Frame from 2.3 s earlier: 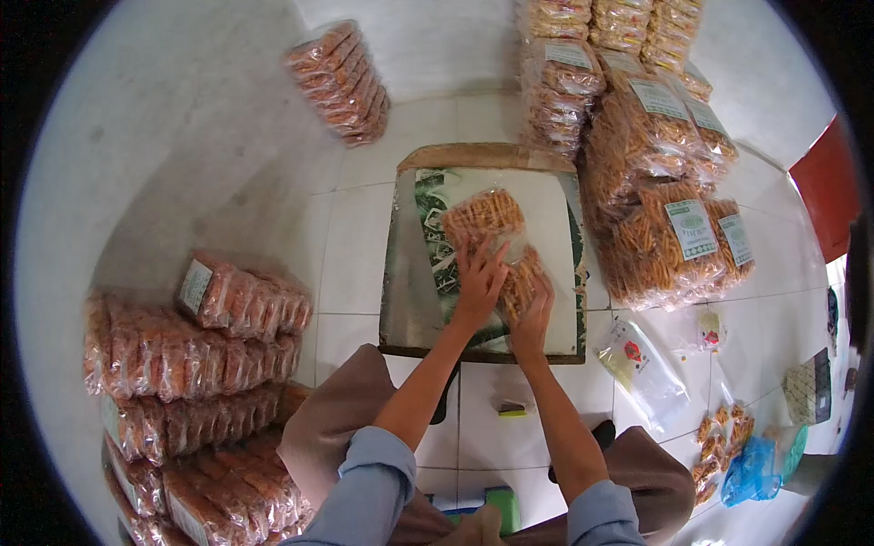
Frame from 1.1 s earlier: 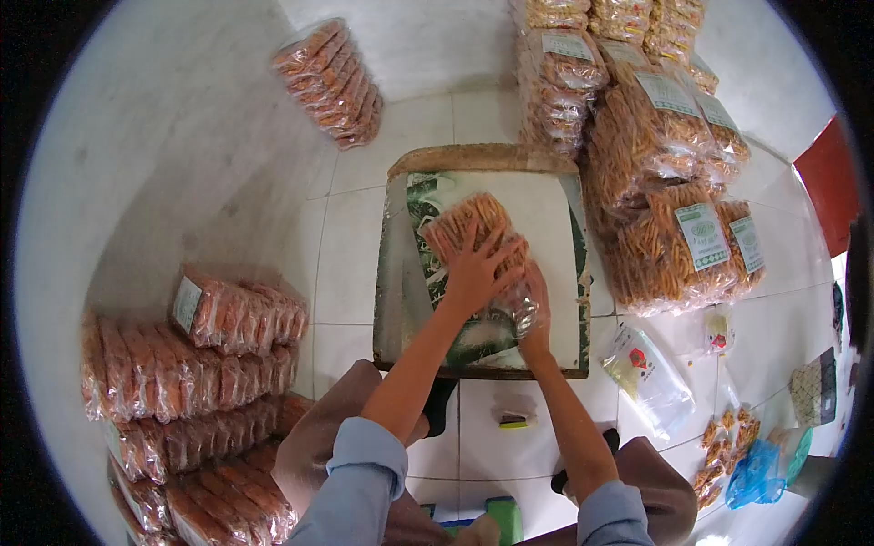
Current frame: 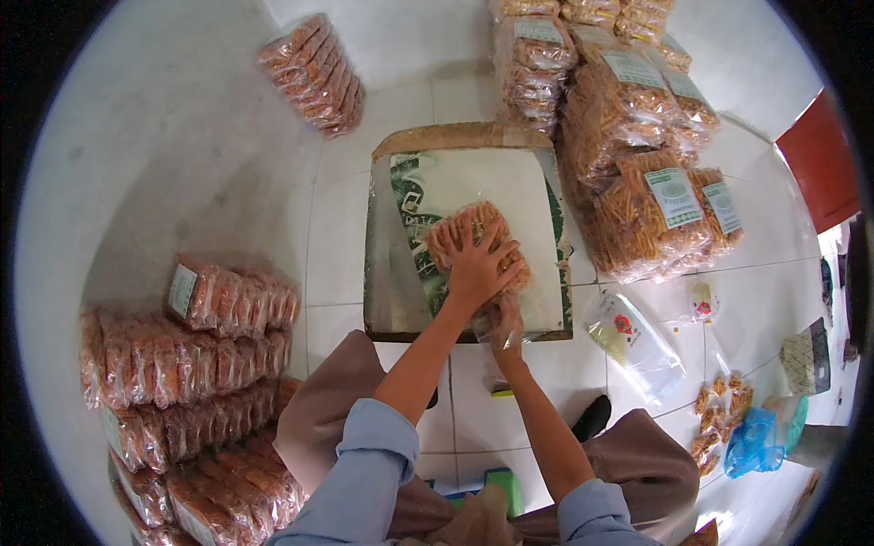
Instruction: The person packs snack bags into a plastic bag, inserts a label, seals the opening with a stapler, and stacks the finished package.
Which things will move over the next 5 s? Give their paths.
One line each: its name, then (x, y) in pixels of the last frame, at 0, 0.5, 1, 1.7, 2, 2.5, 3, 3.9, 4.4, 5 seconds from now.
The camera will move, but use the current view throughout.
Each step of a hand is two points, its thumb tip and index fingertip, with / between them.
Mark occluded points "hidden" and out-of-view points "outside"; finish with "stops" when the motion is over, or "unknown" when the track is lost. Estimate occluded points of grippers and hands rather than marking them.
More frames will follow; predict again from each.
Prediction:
small pack of orange snack sticks: (702, 401) (702, 401) (702, 401) (702, 401) (701, 402) (740, 394) (769, 405) (535, 387) (517, 360) (501, 351)
left hand: (520, 263)/(516, 246) (660, 343)/(675, 301) (786, 481)/(793, 473) (689, 404)/(689, 396) (698, 405)/(694, 398) (744, 403)/(738, 393) (772, 412)/(768, 379) (502, 355)/(454, 325) (484, 330)/(468, 302) (475, 326)/(460, 300)
right hand: (494, 308)/(496, 294) (660, 385)/(658, 379) unknown

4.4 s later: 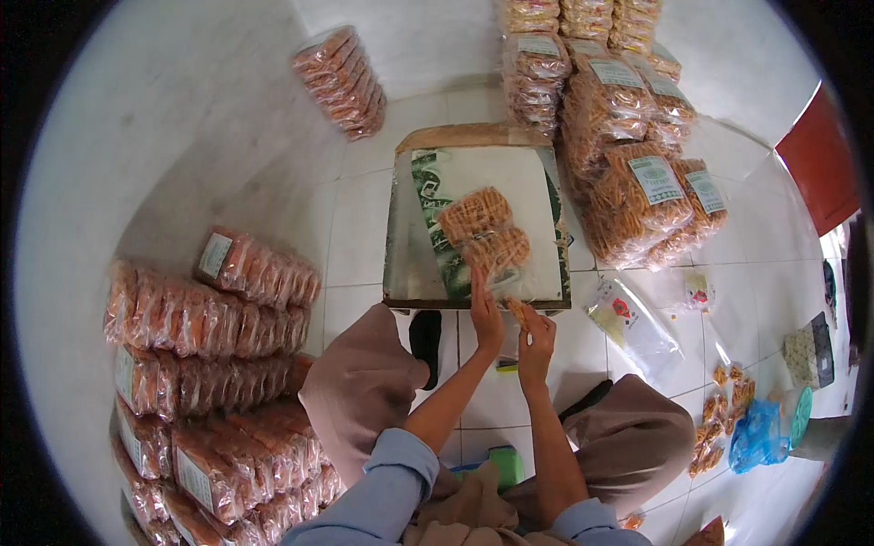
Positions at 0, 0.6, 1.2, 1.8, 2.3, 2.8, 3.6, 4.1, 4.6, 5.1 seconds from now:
clear plastic bag filled with snack packs: (486, 238) (485, 237) (484, 238) (489, 238) (485, 236) (480, 237) (474, 240) (474, 236) stops
small pack of orange snack sticks: (519, 313) (504, 301) (496, 289) (491, 264) (482, 254) (492, 249) (495, 249) hidden hidden hidden
left hand: (490, 287)/(477, 265) (482, 288)/(470, 265) (488, 302)/(475, 277) (475, 266)/(459, 259) (467, 280)/(467, 286) (489, 246)/(479, 231) (500, 231)/(492, 205) (510, 243)/(498, 208) (517, 251)/(514, 218) (482, 227)/(479, 204)
right hand: (528, 330)/(532, 307) (512, 316)/(513, 296) (489, 296)/(492, 280) (482, 295)/(486, 277) (481, 295)/(473, 276) (508, 309)/(515, 292) (501, 279)/(508, 270) (507, 282)/(516, 257) (506, 264)/(517, 241) (492, 267)/(497, 260)

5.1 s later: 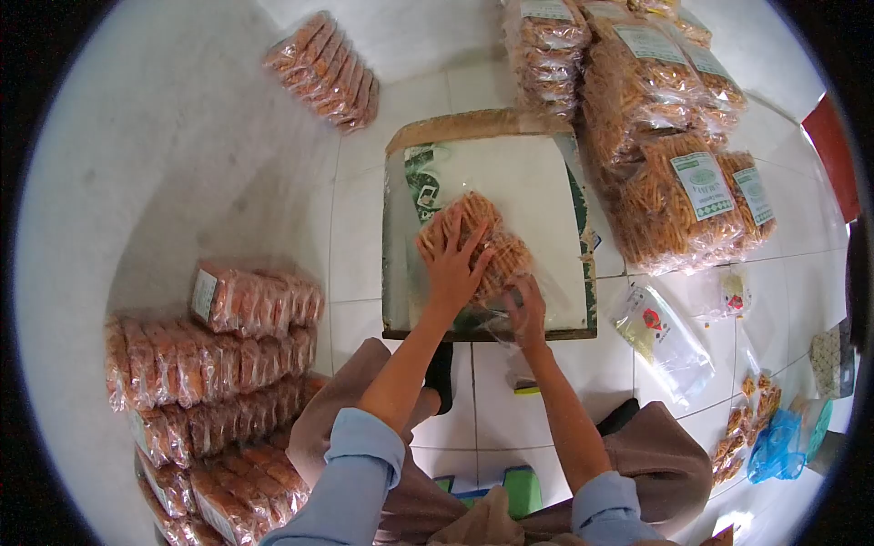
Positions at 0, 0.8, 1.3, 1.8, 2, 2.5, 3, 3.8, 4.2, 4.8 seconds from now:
green and white paper label: hidden hidden hidden hidden hidden (645, 301) (643, 301) (654, 351) (570, 375) (517, 308)
stack of empty clear bags with red logo: (665, 340) (665, 340) (665, 340) (665, 340) (665, 340) (667, 353) (661, 360) stops
left hand: (489, 250)/(485, 221) (488, 251)/(485, 222) (528, 313)/(518, 276) (638, 379)/(640, 363) (621, 347)/(620, 332) (629, 299)/(623, 287) (634, 305)/(629, 290) (648, 326)/(645, 314) (509, 365)/(473, 309) (489, 335)/(452, 295)
right hand: (504, 294)/(510, 287) (479, 316)/(479, 308) (570, 372)/(562, 363) (662, 402)/(659, 394) (649, 371)/(654, 361) (655, 307)/(662, 299) (646, 305)/(660, 297) (665, 339)/(660, 321) (582, 378)/(590, 362) (525, 320)/(523, 307)

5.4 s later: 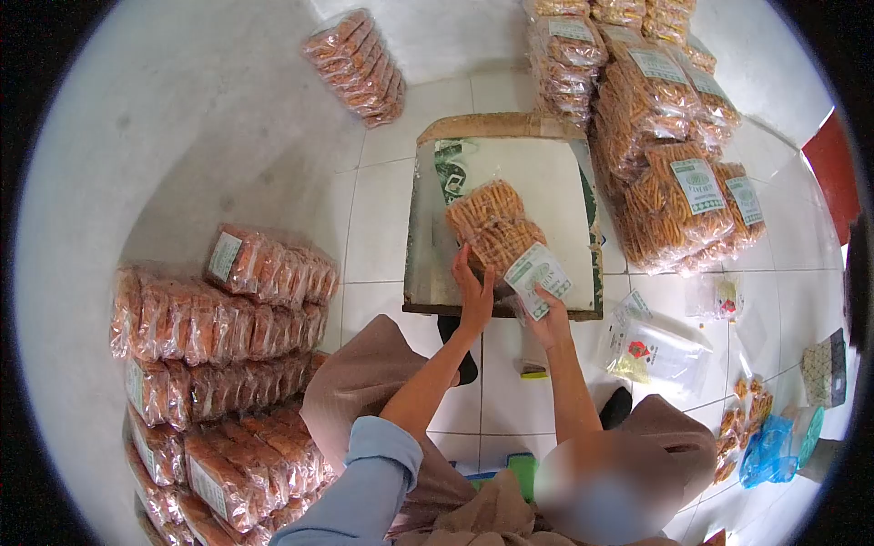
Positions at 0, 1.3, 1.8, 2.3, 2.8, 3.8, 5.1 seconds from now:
clear plastic bag filled with snack packs: (496, 233) (501, 249) (493, 252) (494, 253) (498, 253) (499, 251) (512, 244)
green and white paper label: (538, 280) (544, 294) (545, 280) (543, 279) (533, 271) (542, 276) (528, 265)
left hand: (494, 266)/(466, 244) (541, 281)/(543, 248) (532, 262)/(526, 227) (526, 263)/(512, 223) (528, 272)/(521, 229) (531, 270)/(526, 232) (495, 219)/(495, 201)
right hand: (532, 286)/(529, 273) (546, 295)/(544, 282) (550, 285)/(547, 274) (560, 277)/(555, 269) (540, 268)/(539, 241) (556, 292)/(559, 273) (539, 306)/(529, 278)

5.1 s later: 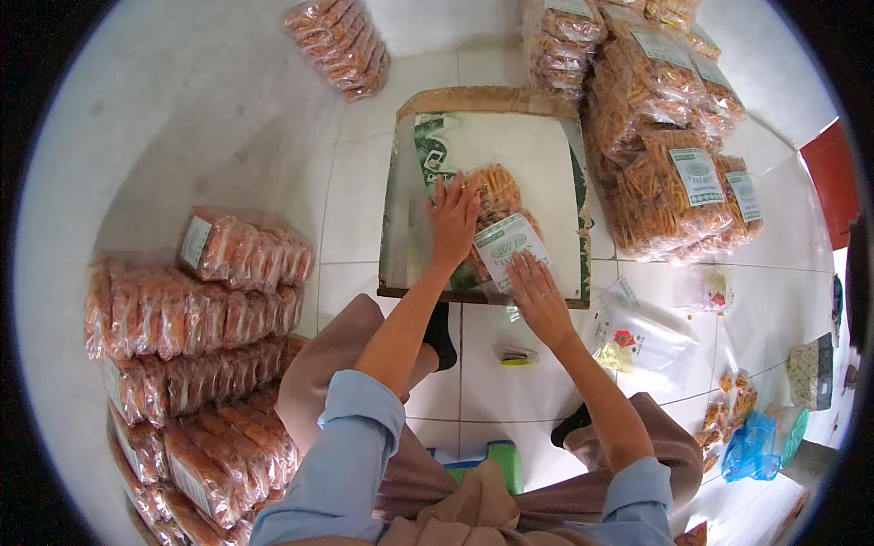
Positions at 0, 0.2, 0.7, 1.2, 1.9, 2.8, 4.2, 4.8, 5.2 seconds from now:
green and white paper label: (511, 250) (507, 242) (503, 235) (502, 238) (496, 229) (496, 236) (496, 237) (502, 232) (503, 225)
left hand: (476, 200)/(477, 180) (478, 202)/(481, 182) (478, 198)/(481, 178) (482, 204)/(480, 177) (485, 207)/(479, 179) (489, 212)/(480, 179) (491, 215)/(482, 179) stops
right hand: (522, 294)/(512, 264) (506, 287)/(502, 250) (483, 273)/(492, 228) (486, 292)/(486, 243) (484, 272)/(500, 225) (484, 285)/(497, 237) (485, 277)/(502, 222) (498, 290)/(503, 247) (499, 277)/(503, 230)

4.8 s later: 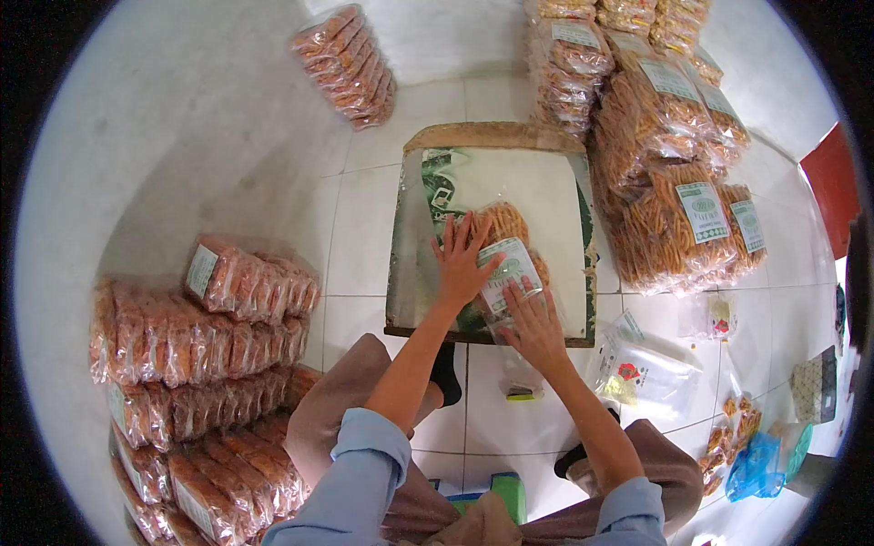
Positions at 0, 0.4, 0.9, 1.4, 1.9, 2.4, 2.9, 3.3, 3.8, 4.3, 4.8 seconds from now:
green and white paper label: (509, 276) (511, 269) (513, 268) (517, 262) (510, 255) (512, 258) (500, 257) (501, 255) (500, 253) (504, 269) (505, 267)
left hand: (501, 257)/(489, 222) (505, 259)/(494, 222) (507, 262)/(508, 235) (526, 273)/(531, 241) (543, 287)/(548, 253) (501, 264)/(498, 232) (470, 250)/(457, 220) (482, 260)/(468, 226) (489, 260)/(469, 223) (503, 360)/(485, 326) (481, 301)/(468, 276)
right hand: (504, 332)/(511, 290) (505, 319)/(511, 273) (511, 331)/(509, 306) (518, 307)/(524, 299) (533, 298)/(554, 270) (504, 312)/(505, 301) (520, 335)/(527, 302) (509, 322)/(506, 291) (504, 323)/(496, 294) (526, 388)/(526, 361) (521, 350)/(517, 321)

